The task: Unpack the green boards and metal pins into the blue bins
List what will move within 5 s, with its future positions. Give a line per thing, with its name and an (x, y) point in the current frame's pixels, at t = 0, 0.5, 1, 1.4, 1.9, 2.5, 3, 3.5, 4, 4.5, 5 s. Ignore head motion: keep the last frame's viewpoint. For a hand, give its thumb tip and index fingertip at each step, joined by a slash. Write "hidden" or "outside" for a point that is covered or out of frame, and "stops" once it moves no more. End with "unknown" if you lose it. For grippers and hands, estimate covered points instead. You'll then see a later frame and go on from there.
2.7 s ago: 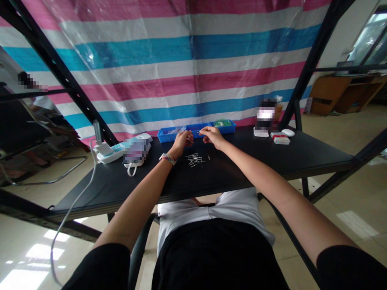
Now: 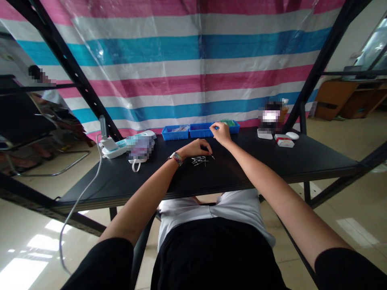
small metal pin: (213, 157) (203, 133) (201, 132) (200, 131) (201, 132) (202, 132) (199, 133) (200, 133) (212, 129) (207, 131) hidden
left hand: (211, 155)/(211, 154) (203, 136)/(201, 135) (200, 132)/(196, 131) (197, 131)/(194, 136) (200, 131)/(195, 136) (201, 134)/(197, 135) (196, 131)/(193, 137) stops
right hand: (211, 128)/(211, 131) (204, 132)/(209, 138) (203, 132)/(206, 133) (202, 133)/(204, 133) (204, 130)/(205, 136) (205, 130)/(206, 134) (201, 134)/(203, 135) (202, 133)/(204, 133) (210, 127)/(211, 126) (207, 131)/(207, 135) (202, 152)/(202, 152)

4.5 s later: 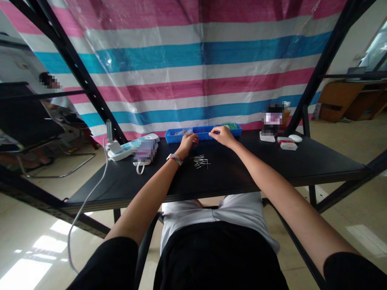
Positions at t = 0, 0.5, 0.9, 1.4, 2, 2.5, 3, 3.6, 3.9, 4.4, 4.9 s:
small metal pin: hidden hidden (203, 151) (203, 140) (204, 138) (202, 136) (204, 135) (205, 137) (206, 138) (208, 128) hidden
right hand: (209, 134)/(210, 138) (205, 155)/(204, 155) (205, 152)/(204, 152) (205, 140)/(206, 139) (206, 136)/(208, 140) (204, 136)/(206, 137) (206, 135)/(207, 136) (207, 137)/(209, 136) (207, 138)/(210, 136) (215, 129)/(212, 130) (203, 155)/(203, 155)

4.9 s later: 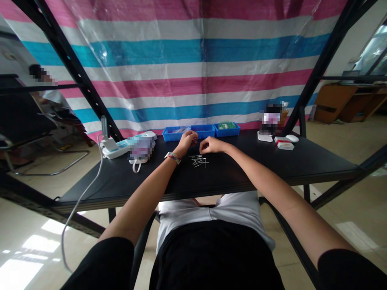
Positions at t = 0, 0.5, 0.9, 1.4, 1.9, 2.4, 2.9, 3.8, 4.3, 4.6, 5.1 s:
small metal pin: hidden (202, 152) (202, 140) (202, 134) (204, 134) (204, 134) (202, 133) (204, 135) (204, 136) (207, 126) hidden
right hand: (201, 154)/(201, 154) (204, 153)/(203, 153) (204, 141)/(205, 139) (203, 135)/(207, 134) (205, 132)/(209, 133) (206, 133)/(208, 134) (205, 133)/(207, 133) (208, 130)/(209, 132) (206, 133)/(209, 133) (208, 127)/(210, 128) (198, 149)/(198, 149)

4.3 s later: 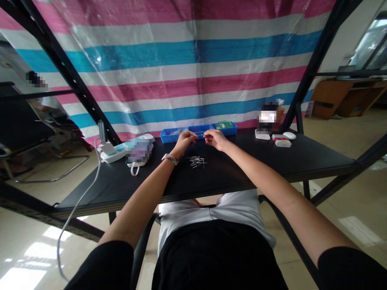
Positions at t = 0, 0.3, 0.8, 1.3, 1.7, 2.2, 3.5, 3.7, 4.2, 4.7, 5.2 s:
small metal pin: (201, 136) (204, 126) hidden hidden hidden hidden hidden hidden hidden hidden hidden
small metal pin: hidden hidden hidden (195, 157) (197, 141) (198, 135) (197, 134) (198, 135) (199, 135) (207, 127) hidden
right hand: (204, 133)/(206, 133) (205, 128)/(207, 128) (196, 150)/(196, 150) (196, 156)/(195, 156) (198, 142)/(199, 141) (201, 135)/(202, 135) (200, 135)/(202, 135) (201, 135)/(203, 134) (202, 135)/(204, 134) (209, 127)/(211, 128) (203, 141)/(201, 141)

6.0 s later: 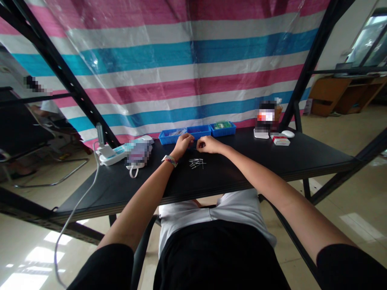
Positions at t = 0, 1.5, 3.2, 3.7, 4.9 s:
small metal pin: (197, 150) (198, 136) hidden hidden hidden
small metal pin: hidden hidden hidden (200, 157) (197, 136)
right hand: (199, 151)/(198, 151) (200, 135)/(202, 136) (202, 136)/(201, 138) (201, 158)/(202, 157) (199, 136)/(202, 135)

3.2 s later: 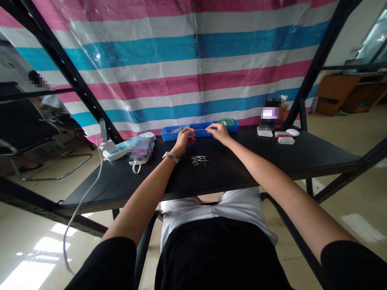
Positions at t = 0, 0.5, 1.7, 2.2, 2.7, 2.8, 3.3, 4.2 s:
small metal pin: hidden (203, 155) (200, 133) (201, 132) (201, 132) (201, 132) (200, 132) (205, 130)
right hand: (205, 133)/(204, 135) (204, 156)/(205, 154) (202, 133)/(205, 132) (203, 132)/(205, 133) (204, 131)/(205, 133) (204, 132)/(206, 133) (202, 134)/(205, 132) (206, 130)/(209, 129)

